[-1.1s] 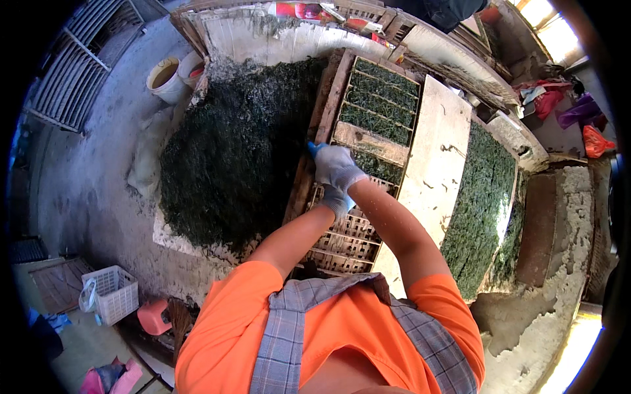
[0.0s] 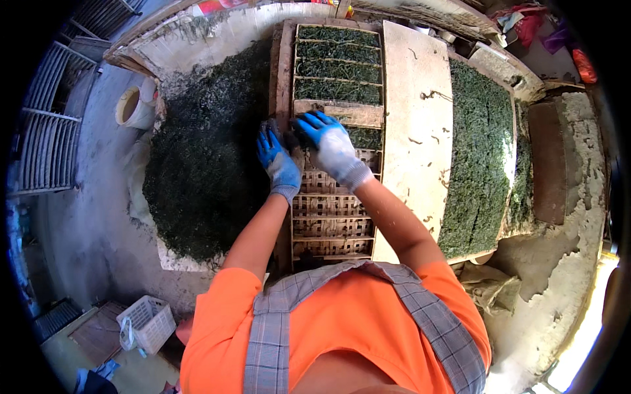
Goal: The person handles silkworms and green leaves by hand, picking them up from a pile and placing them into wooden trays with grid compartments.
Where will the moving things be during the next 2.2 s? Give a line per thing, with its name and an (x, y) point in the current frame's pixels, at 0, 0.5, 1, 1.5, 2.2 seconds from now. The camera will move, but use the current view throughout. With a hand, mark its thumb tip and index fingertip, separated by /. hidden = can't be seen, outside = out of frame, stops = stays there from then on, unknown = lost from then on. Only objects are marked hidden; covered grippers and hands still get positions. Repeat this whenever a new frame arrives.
short wooden slat: (340, 113) (340, 113) (332, 112) (333, 133) (332, 139)
clump of dark green leaves: (299, 135) (312, 136) (321, 137) hidden hidden
left hand: (292, 136)/(274, 118) (301, 143)/(288, 121) (308, 159)/(314, 140) (291, 140)/(288, 128) (298, 242)/(291, 217)
right hand: (314, 145)/(303, 124) (319, 143)/(313, 137) (342, 118)/(339, 100) (342, 136)/(335, 124) (225, 208)/(207, 179)

